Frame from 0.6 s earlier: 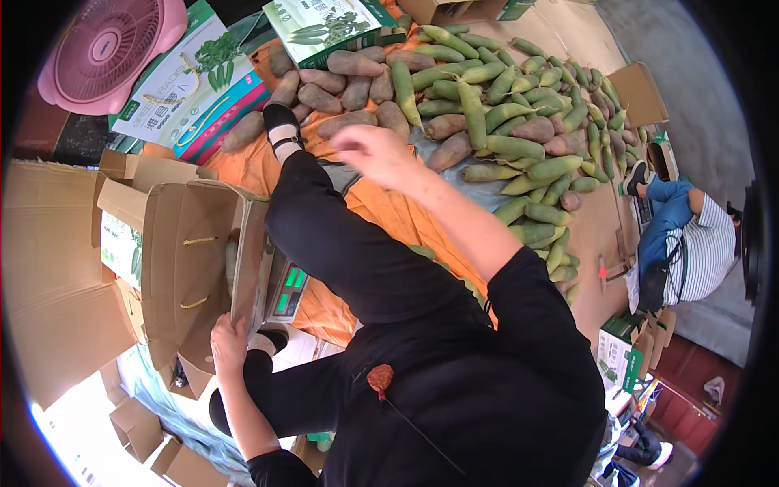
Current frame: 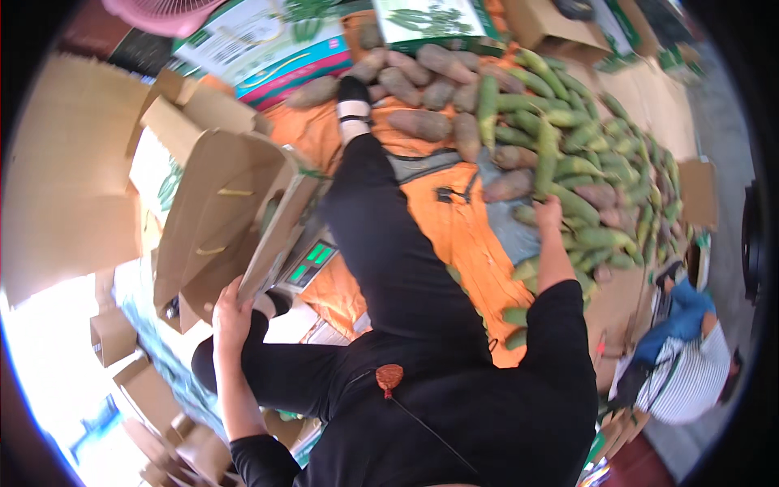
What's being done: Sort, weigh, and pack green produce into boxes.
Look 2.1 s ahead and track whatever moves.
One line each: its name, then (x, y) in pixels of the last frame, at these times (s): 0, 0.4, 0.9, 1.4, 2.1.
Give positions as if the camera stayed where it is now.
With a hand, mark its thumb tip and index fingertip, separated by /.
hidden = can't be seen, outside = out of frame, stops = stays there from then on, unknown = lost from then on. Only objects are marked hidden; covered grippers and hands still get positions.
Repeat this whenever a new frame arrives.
long green radish: (547, 156) (534, 147) (520, 153) (479, 125) (235, 252)
left hand: (248, 301)/(239, 277) (242, 307)/(239, 294) (241, 305)/(242, 295) (257, 287)/(254, 276) (257, 289)/(259, 285)
right hand: (533, 202)/(545, 194) (519, 180)/(544, 170) (505, 177)/(515, 175) (486, 165)/(489, 145) (288, 217)/(261, 203)

